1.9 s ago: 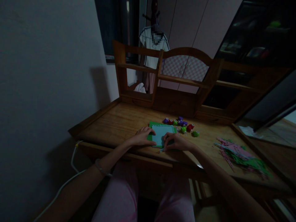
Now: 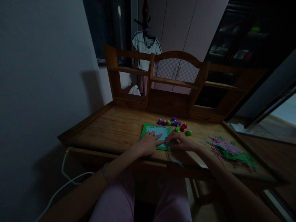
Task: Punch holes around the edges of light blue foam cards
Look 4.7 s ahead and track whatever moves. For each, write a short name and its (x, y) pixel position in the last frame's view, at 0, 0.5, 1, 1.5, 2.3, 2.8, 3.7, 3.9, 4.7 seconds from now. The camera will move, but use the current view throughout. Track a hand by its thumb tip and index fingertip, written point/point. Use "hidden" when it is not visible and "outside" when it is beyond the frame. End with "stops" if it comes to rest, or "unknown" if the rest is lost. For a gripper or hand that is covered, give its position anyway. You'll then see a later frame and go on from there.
light blue card: (157, 136) (158, 136) (158, 136) (164, 131) (157, 134) stops
light blue perforated strip: (173, 158) (173, 154) (193, 149) (212, 144) stops
left hand: (156, 147)/(167, 142) (156, 146)/(167, 142) (169, 147)/(167, 143) (152, 137)/(159, 134) (155, 144)/(153, 142) (156, 143)/(154, 143) (155, 144)/(152, 145) (159, 143)/(153, 143) (160, 144)/(154, 141)
right hand: (171, 148)/(169, 145) (184, 148)/(183, 148) unknown

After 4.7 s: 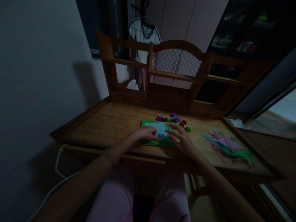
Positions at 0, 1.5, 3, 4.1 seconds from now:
left hand: (159, 140)/(153, 138) (148, 142)/(149, 138) (141, 149)/(151, 144) (163, 151)/(166, 141)
right hand: (170, 137)/(166, 132) (176, 145)/(170, 140) (167, 146)/(161, 139) (175, 147)/(169, 140)

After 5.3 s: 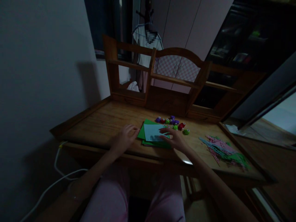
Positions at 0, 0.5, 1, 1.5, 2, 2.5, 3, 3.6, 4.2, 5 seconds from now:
light blue perforated strip: hidden hidden hidden hidden (152, 143) (151, 145) (150, 142) (154, 141) (166, 141) (171, 148)
left hand: (138, 132)/(140, 132) (147, 140)/(149, 135) (145, 142)/(149, 136) (145, 142)/(149, 135) (146, 144)/(149, 136) (145, 143)/(149, 137) (150, 142)/(146, 138) (150, 141)/(146, 138) (155, 140)/(147, 137) (157, 139)/(148, 135)
right hand: (163, 138)/(161, 133) (150, 144)/(149, 141) (148, 143)/(147, 141) (148, 143)/(147, 143) (155, 148)/(150, 138) (156, 146)/(155, 144) (159, 143)/(155, 139) (157, 143)/(156, 141) (168, 144)/(163, 136) (179, 146)/(178, 146)

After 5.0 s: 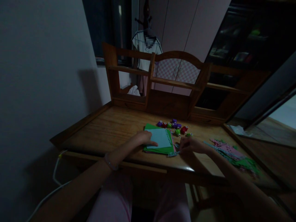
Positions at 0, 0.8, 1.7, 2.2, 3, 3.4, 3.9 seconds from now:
light blue perforated strip: (173, 154) hidden (225, 152) stops
left hand: (159, 145)/(150, 140) (169, 148)/(166, 141) (153, 137)/(155, 135) (157, 147)/(153, 143) stops

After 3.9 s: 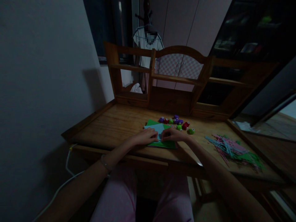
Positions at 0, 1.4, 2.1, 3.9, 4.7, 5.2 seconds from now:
left hand: (158, 140)/(156, 139) (148, 144)/(151, 137) (152, 142)/(151, 137) (152, 145)/(147, 138) (154, 141)/(150, 139) (154, 143)/(152, 141)

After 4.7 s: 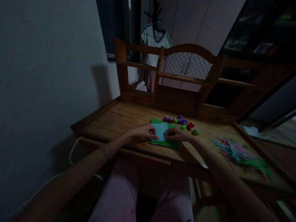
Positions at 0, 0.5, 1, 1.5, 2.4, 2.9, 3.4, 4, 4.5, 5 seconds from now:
left hand: (158, 139)/(154, 137) (158, 141)/(156, 139) (156, 143)/(154, 135) (155, 143)/(152, 136) (156, 143)/(155, 135) (158, 148)/(165, 142) (147, 150)/(155, 143) (146, 149)/(155, 143) (148, 150)/(153, 144) (167, 157)/(170, 144)
right hand: (167, 139)/(166, 138) (166, 139)/(166, 138) (166, 139)/(166, 138) (162, 148)/(156, 141) (177, 144)/(171, 140) (176, 145)/(170, 139) (171, 144)/(164, 137) (180, 147)/(170, 141) stops

